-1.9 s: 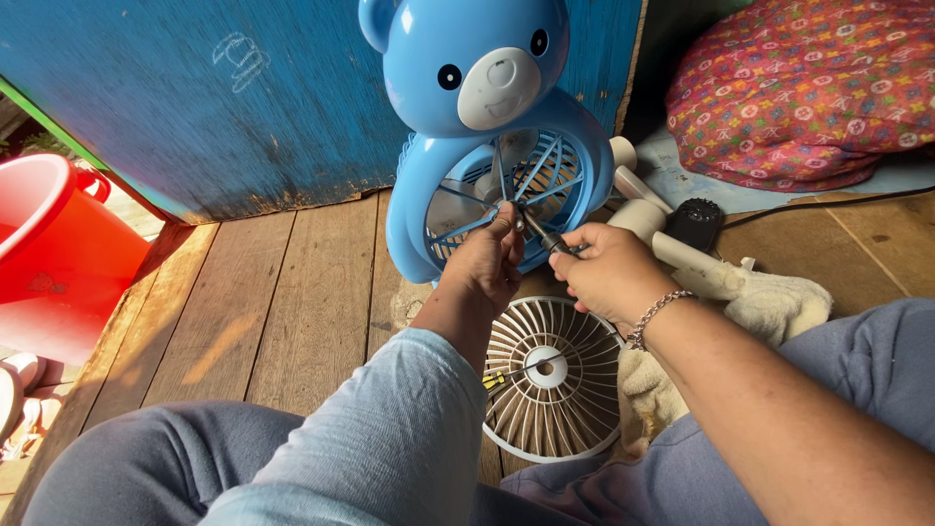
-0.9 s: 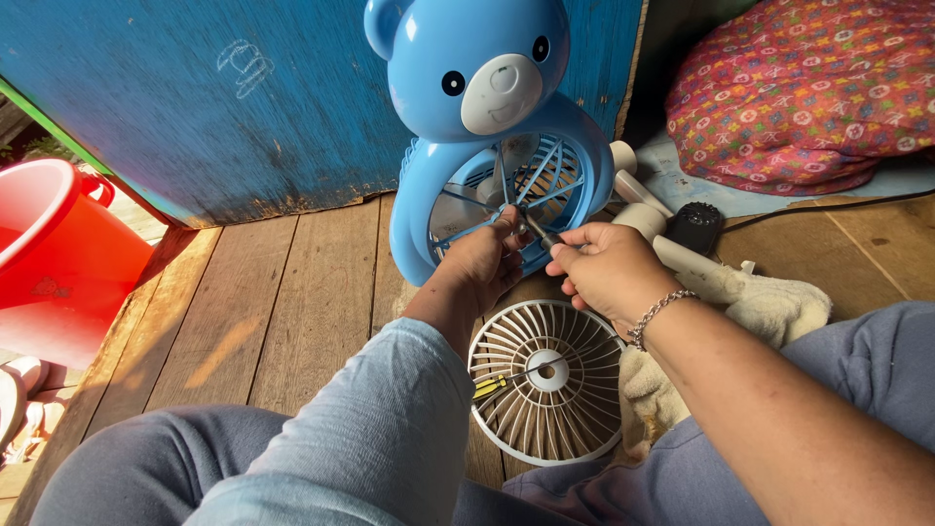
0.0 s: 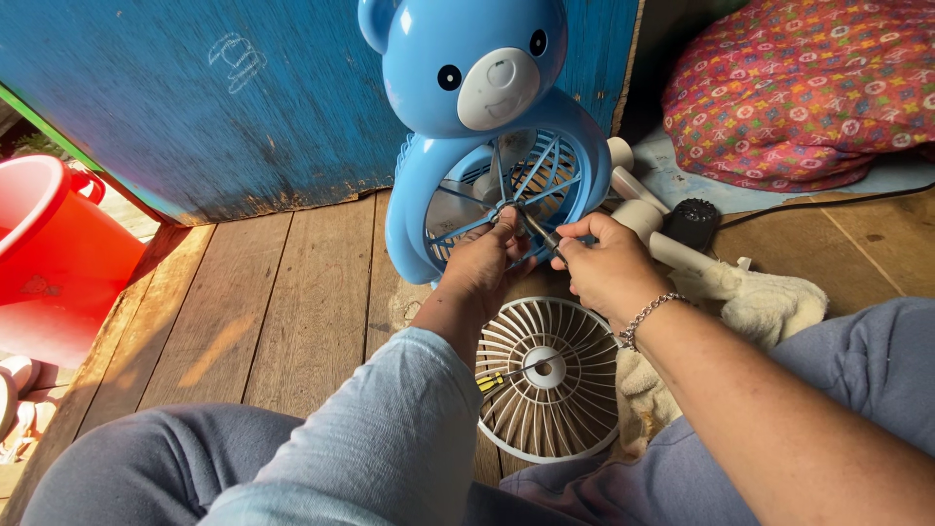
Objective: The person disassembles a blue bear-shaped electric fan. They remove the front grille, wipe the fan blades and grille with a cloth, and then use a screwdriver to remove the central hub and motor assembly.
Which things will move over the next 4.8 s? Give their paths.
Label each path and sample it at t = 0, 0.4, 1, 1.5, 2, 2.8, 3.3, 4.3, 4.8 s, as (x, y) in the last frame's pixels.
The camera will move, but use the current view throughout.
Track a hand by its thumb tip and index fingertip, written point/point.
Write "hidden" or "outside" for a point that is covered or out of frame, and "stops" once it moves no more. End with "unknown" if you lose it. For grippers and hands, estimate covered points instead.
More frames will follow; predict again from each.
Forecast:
black-handled screwdriver: (551, 243) (552, 248) (557, 225) (540, 233) (539, 229) (550, 228) (551, 233) (554, 281) (553, 305)
small white hub cap: hidden hidden hidden (519, 223) (519, 224) (519, 230) (512, 220) (517, 273) (521, 293)
left hand: (511, 206)/(522, 220) (514, 207)/(522, 219) (518, 206)/(525, 218) (505, 210)/(519, 213) (504, 212)/(517, 215) (513, 214)/(514, 219) (515, 218)/(520, 220) (524, 271)/(500, 259) (523, 298)/(526, 287)
right hand: (560, 242)/(557, 235) (561, 249)/(549, 239) (564, 231)/(555, 235) (552, 236)/(540, 241) (552, 233)/(538, 235) (548, 245)/(558, 221) (550, 254)/(558, 236) (568, 289)/(564, 277) (569, 307)/(557, 293)

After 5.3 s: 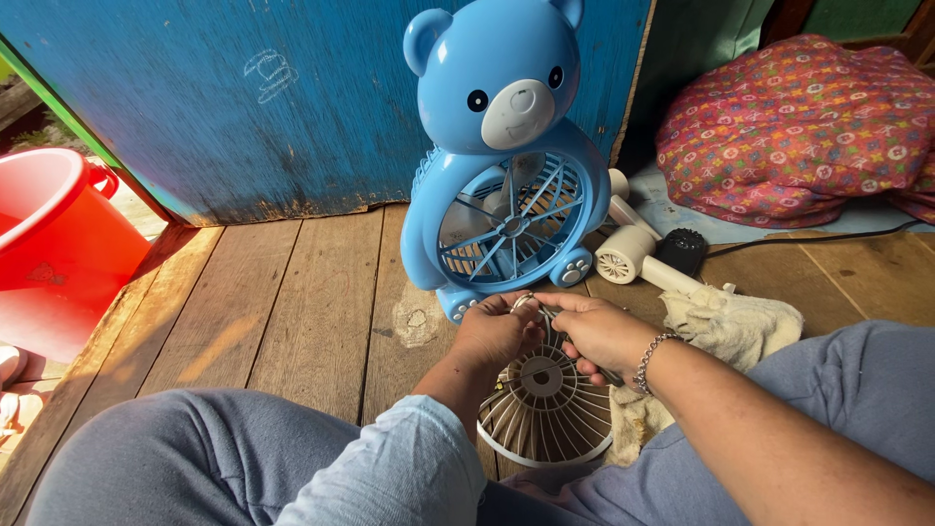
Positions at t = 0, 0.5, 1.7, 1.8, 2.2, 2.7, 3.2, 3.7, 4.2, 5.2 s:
black-handled screwdriver: (552, 316) hidden (672, 323) stops
cream cloth: (716, 333) (716, 333) (668, 375) (679, 367) (719, 338) (680, 368) (750, 308) (615, 387) (610, 399) (612, 387)
small white hub cap: (523, 304) (518, 302) (499, 308) (508, 307) (520, 306) (518, 306) (528, 306) hidden hidden (576, 291)
left hand: (532, 301)/(536, 303) (527, 299)/(528, 305) (511, 312)/(497, 313) (517, 313)/(508, 320) (530, 310)/(522, 328) (527, 313)/(517, 332) (533, 307)/(530, 329) (558, 333)/(563, 342) (560, 317)/(566, 334) (562, 297)/(576, 291)
right hand: (558, 326)/(533, 296) (628, 310)/(612, 294) (705, 354)/(705, 324) (723, 317)/(732, 315) (776, 250)/(768, 259) (704, 311)/(700, 319) (899, 153)/(879, 168) (590, 296)/(575, 291) (582, 285)/(593, 284) (604, 274)/(579, 292)

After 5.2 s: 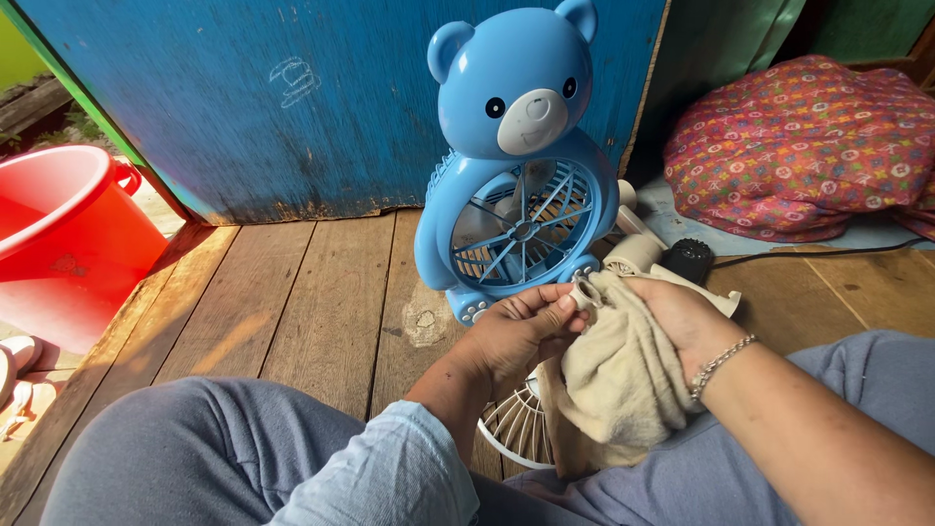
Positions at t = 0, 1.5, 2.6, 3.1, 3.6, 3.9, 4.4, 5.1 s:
yellow-handled screwdriver: (484, 393) (484, 393) (462, 399) (537, 292) (581, 315) (549, 325) (542, 335) (518, 321)
cream cloth: (614, 377) (603, 422) (604, 437) stops
small white hub cap: (581, 295) (453, 322) (438, 293) (438, 292) (435, 303) stops
left hand: (567, 301)/(581, 295) (453, 326)/(442, 318) (427, 291)/(436, 295) (426, 291)/(438, 296) (421, 294)/(434, 303) (425, 297)/(435, 306) (425, 288)/(435, 295) (420, 292)/(427, 294)
right hand: (609, 280)/(584, 297) (567, 373)/(562, 377) (495, 398)/(468, 379) (528, 311)/(540, 290) (545, 325)/(540, 308) (526, 332)/(518, 324) (511, 335)/(504, 325) (516, 336)/(504, 331)

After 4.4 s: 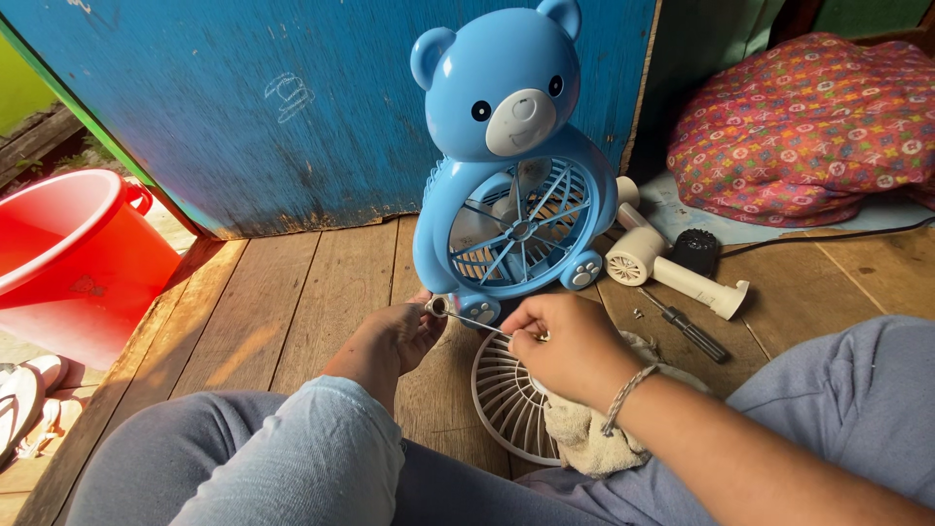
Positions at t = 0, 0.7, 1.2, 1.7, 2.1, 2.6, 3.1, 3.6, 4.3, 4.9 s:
yellow-handled screwdriver: (536, 336) (508, 323) (536, 339) (527, 345) (527, 348) (530, 341) (546, 344) (530, 359) (562, 321) (499, 323)
small white hub cap: (437, 305) (438, 307) (430, 314) (435, 320) (434, 324) (438, 314) hidden hidden (432, 289) (434, 301)
left hand: (430, 292)/(440, 299) (426, 295)/(433, 298) (415, 302)/(420, 304) (421, 304)/(429, 316) (420, 305)/(424, 320) (423, 298)/(434, 312) (419, 327)/(402, 327) (425, 332)/(412, 329) (431, 282)/(434, 296) (428, 295)/(438, 304)
right hand: (513, 336)/(506, 326) (517, 337)/(506, 332) (519, 337)/(506, 333) (513, 344)/(502, 341) (513, 343)/(503, 341) (515, 338)/(499, 334) (536, 344)/(520, 335) (535, 363)/(521, 349) (536, 322)/(527, 311) (525, 327)/(511, 322)

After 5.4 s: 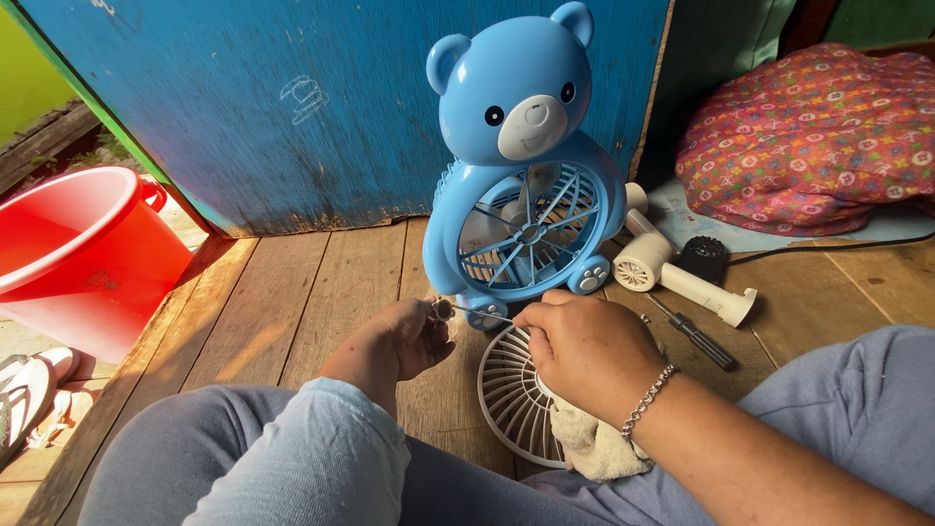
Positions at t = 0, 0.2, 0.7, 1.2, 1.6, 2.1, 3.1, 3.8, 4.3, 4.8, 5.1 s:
yellow-handled screwdriver: (508, 321) (505, 325) (504, 323) (537, 332) (535, 324) (538, 336) (555, 436) (535, 464) stops
cream cloth: (596, 440) (596, 440) (596, 440) (596, 440) (596, 440) (596, 440) (596, 440) (564, 410) (554, 419) (552, 416) (547, 401)
small white hub cap: (443, 308) (443, 312) (441, 311) (442, 318) (441, 316) (447, 325) (427, 296) (506, 319) (513, 316) (527, 316) hidden
left hand: (432, 299)/(444, 314) (434, 301)/(446, 318) (433, 300)/(444, 318) (435, 305)/(446, 322) (443, 320)/(441, 324) (445, 317)/(449, 326) (438, 297)/(429, 300) (510, 311)/(513, 330) (516, 317)/(520, 322) (524, 310)/(525, 313) (524, 308)/(526, 297)
right hand: (532, 331)/(517, 325) (531, 336)/(516, 329) (530, 333)/(515, 326) (530, 334)/(521, 332) (526, 338)/(517, 334) (527, 338)/(517, 333) (520, 393)/(524, 387) (533, 322)/(544, 322) (529, 345)/(528, 307) (535, 339)/(527, 317) (554, 327)/(529, 343)

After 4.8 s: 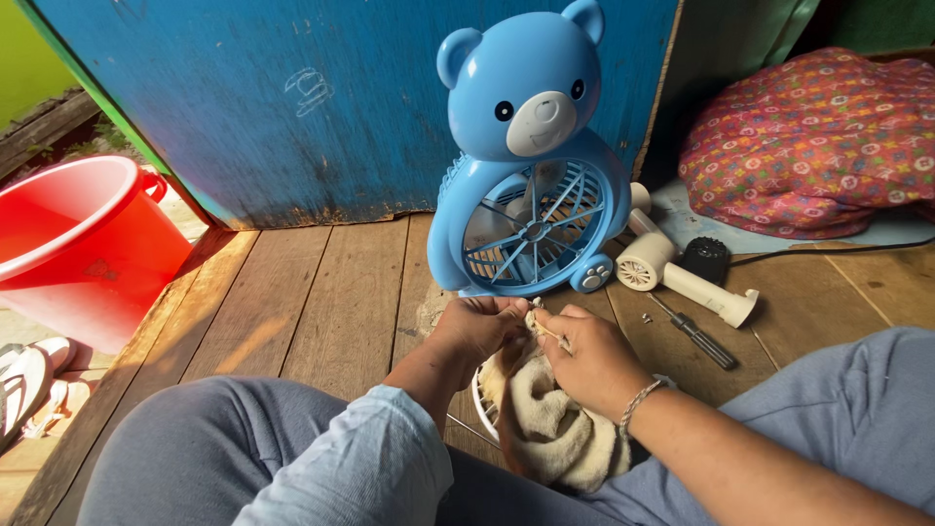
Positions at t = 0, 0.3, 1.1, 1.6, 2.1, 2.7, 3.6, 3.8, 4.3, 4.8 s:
cream cloth: (558, 413) (555, 399) (546, 320) (519, 352) (523, 319) (517, 311) (541, 316) (540, 322) (573, 421) (562, 429)
left hand: (528, 307)/(529, 310) (527, 305)/(529, 295) (472, 251)/(433, 251) (476, 256)/(435, 259) (471, 256)/(430, 259) (474, 258)/(432, 259) (474, 255)/(433, 257) (475, 258)/(433, 260) (455, 258)/(414, 275) (542, 319)/(543, 306)
right hand: (538, 336)/(531, 314) (558, 325)/(532, 341) (534, 234)/(545, 232) (526, 274)/(527, 278) (541, 234)/(559, 238) (522, 229)/(513, 240) (549, 235)/(555, 230) (538, 243)/(553, 248) (544, 346)/(544, 351) (528, 349)/(517, 310)

